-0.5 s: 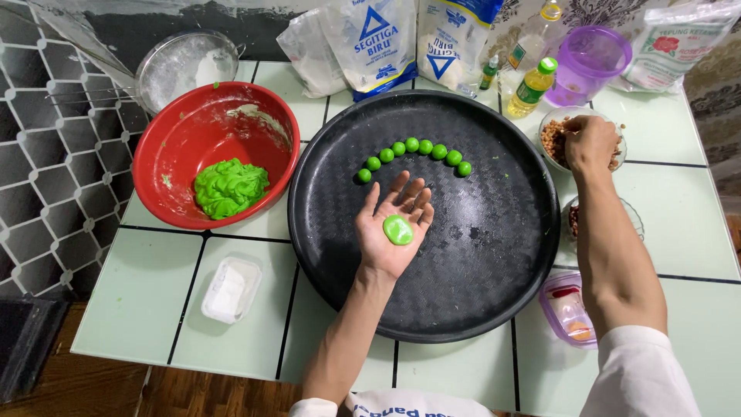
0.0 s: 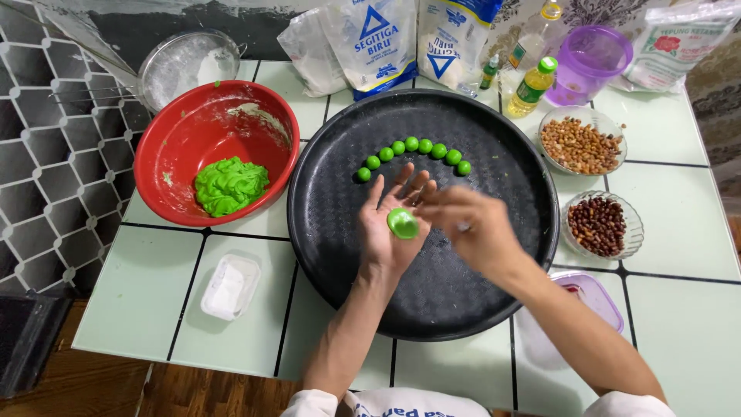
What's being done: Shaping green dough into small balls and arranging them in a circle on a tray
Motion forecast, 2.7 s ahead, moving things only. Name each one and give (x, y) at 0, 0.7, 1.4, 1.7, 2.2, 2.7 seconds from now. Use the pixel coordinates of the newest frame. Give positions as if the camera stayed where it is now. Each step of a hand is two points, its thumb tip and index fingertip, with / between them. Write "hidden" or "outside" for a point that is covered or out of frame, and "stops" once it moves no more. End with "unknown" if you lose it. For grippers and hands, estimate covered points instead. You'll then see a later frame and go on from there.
small piece of green dough: (402, 224) (407, 231) (406, 228) (408, 227) (431, 215) (448, 212)
left hand: (379, 177)/(408, 169) (381, 182)/(413, 173) (380, 182)/(419, 173) (372, 187)/(430, 170) (437, 221)/(438, 201) (440, 221)/(441, 212)
right hand: (443, 218)/(436, 225) (406, 249)/(404, 225) (415, 241)/(409, 224) (418, 236)/(422, 202) (441, 223)/(443, 208) (461, 212)/(457, 202)

